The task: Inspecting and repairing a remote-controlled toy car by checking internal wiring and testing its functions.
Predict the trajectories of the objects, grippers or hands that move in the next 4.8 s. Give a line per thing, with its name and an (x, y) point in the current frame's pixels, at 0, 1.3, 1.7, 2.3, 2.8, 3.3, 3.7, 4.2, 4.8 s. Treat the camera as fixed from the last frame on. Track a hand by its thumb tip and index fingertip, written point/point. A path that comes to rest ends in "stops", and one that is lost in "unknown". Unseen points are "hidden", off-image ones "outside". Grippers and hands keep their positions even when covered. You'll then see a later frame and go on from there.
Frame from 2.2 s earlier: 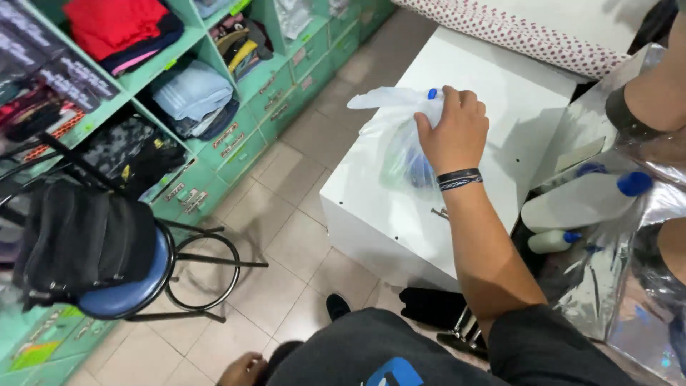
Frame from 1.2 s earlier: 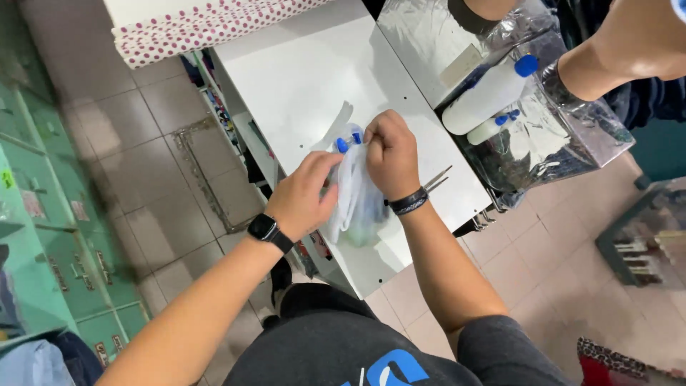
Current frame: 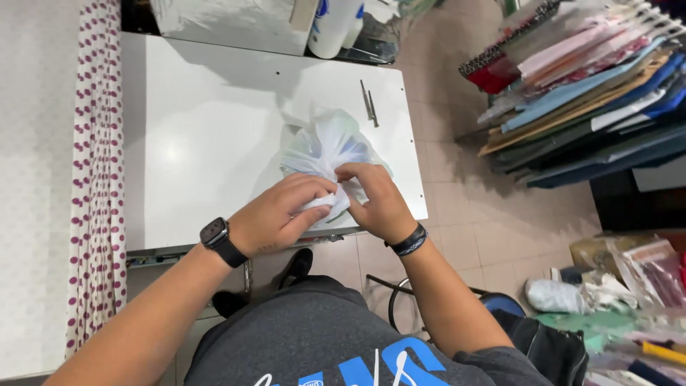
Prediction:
translucent white plastic bag: (330, 159) (321, 140) (297, 136) (301, 140) (303, 132) (267, 137) (238, 104) (281, 81) (245, 115)
blue toy car with green wheels: hidden (326, 129) (326, 129) (312, 122) (317, 113) (334, 115) (346, 149) (422, 119) (470, 124)
red and black remote control: hidden hidden hidden hidden hidden hidden hidden (310, 95) (284, 131)
left hand: (329, 206)/(327, 211) (289, 91)/(263, 127) (195, 83)/(211, 119) (263, 116)/(266, 126) (264, 170)/(265, 162) (177, 126)/(190, 107) (125, 19)/outside (249, 79)/(256, 57) (286, 156)/(280, 108)
right hand: (337, 190)/(336, 173) (384, 182)/(392, 166) (339, 187)/(352, 175) (319, 189)/(326, 121) (290, 129)/(308, 86) (381, 91)/(347, 87) (374, 141)/(355, 127) (465, 137)/(458, 111) (476, 135)/(453, 111)

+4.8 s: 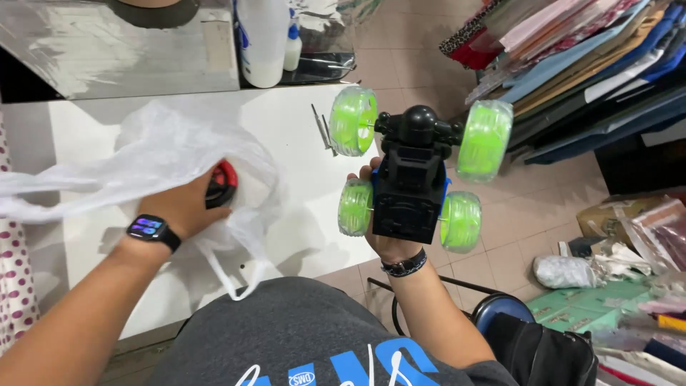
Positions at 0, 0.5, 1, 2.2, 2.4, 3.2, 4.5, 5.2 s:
translucent white plastic bag: (182, 166) (129, 168) (104, 158) stops
blue toy car with green wheels: (411, 177) (389, 180) (344, 197) (313, 205) (319, 211) (309, 205) (307, 211) (299, 207)
red and black remote control: (220, 184) (124, 174) (197, 260) (176, 212) stops
thin dark precision screwdriver: (328, 134) (328, 134) (328, 134) (328, 134) (328, 127) (349, 151) (342, 238) (335, 239)
left hand: (227, 212)/(215, 156) (142, 193)/(114, 152) (196, 280)/(212, 233) (304, 239)/(301, 187) (319, 244)/(302, 193) (276, 199)/(309, 191) (314, 249)/(321, 211) (321, 252)/(319, 209)
right hand: (427, 178)/(394, 155) (418, 184)/(373, 167) (401, 193)/(370, 170) (342, 159)/(343, 139) (334, 149)/(338, 143) (371, 146)/(368, 139) (340, 244)/(348, 231) (334, 242)/(343, 237)

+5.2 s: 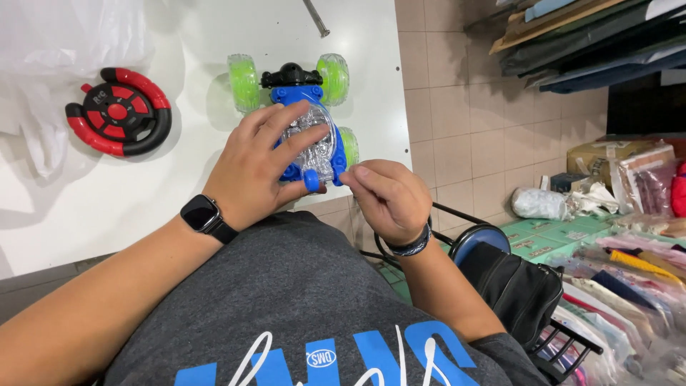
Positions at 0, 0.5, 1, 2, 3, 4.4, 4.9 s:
blue toy car with green wheels: (300, 127) (298, 120) stops
right hand: (343, 177)/(358, 173) (345, 179)/(351, 171) (349, 173)/(350, 166) (344, 173)/(344, 167) (337, 183)/(345, 172) (344, 179)/(347, 170) (352, 174)/(349, 163)

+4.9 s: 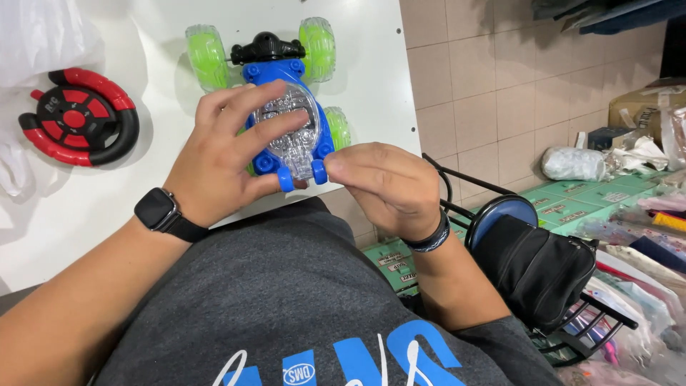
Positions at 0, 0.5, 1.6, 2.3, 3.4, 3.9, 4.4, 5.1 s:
blue toy car with green wheels: (279, 107) (278, 106) (278, 110) (279, 109) (306, 124) (304, 132) stops
thin dark precision screwdriver: hidden hidden (334, 179) (361, 165) (378, 161) (379, 153) (384, 150) (384, 146)
left hand: (302, 183)/(302, 118) (298, 179)/(300, 118) (304, 185)/(299, 117) (290, 181)/(302, 113) (354, 177)/(306, 86) (351, 171)/(288, 92) (352, 172)/(284, 106) (350, 174)/(284, 103)
right hand: (337, 176)/(332, 167) (335, 176)/(328, 165) (322, 193)/(333, 174) (382, 167)/(392, 157) (372, 156)/(396, 162) (372, 148)/(390, 147) (370, 145)/(391, 146) (376, 149)/(396, 147)

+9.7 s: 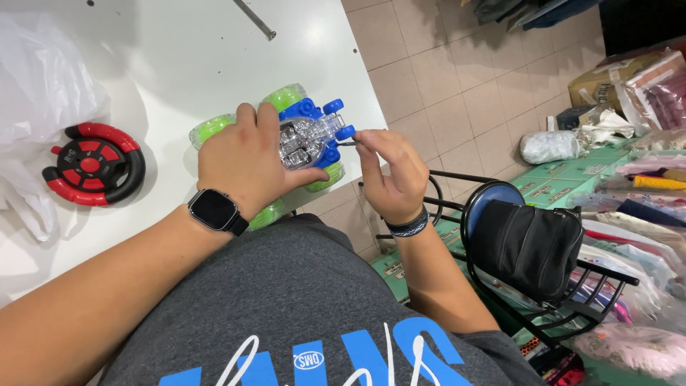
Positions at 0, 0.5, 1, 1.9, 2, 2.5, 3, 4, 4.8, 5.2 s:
blue toy car with green wheels: (283, 147) (282, 146) (276, 148) (270, 144) (270, 143) (269, 142) (268, 144) (277, 140) stops
thin dark precision screwdriver: (354, 143) (354, 149) (351, 148) (272, 173) (271, 171) (270, 170) (270, 173) (269, 174) hidden hidden
left hand: (327, 176)/(262, 125) (326, 175)/(260, 128) (283, 189)/(259, 126) (288, 224)/(244, 144) (288, 223)/(244, 144) (287, 223)/(245, 144) (282, 221)/(243, 144) (270, 187)/(250, 144) stops
right hand: (358, 146)/(362, 135) (353, 151)/(356, 143) (363, 150)/(357, 147) (275, 169)/(278, 161) (273, 167)/(275, 161) (272, 168)/(273, 160) (265, 181)/(266, 171) (266, 179)/(262, 172) (266, 171)/(257, 158) (264, 170)/(255, 156)

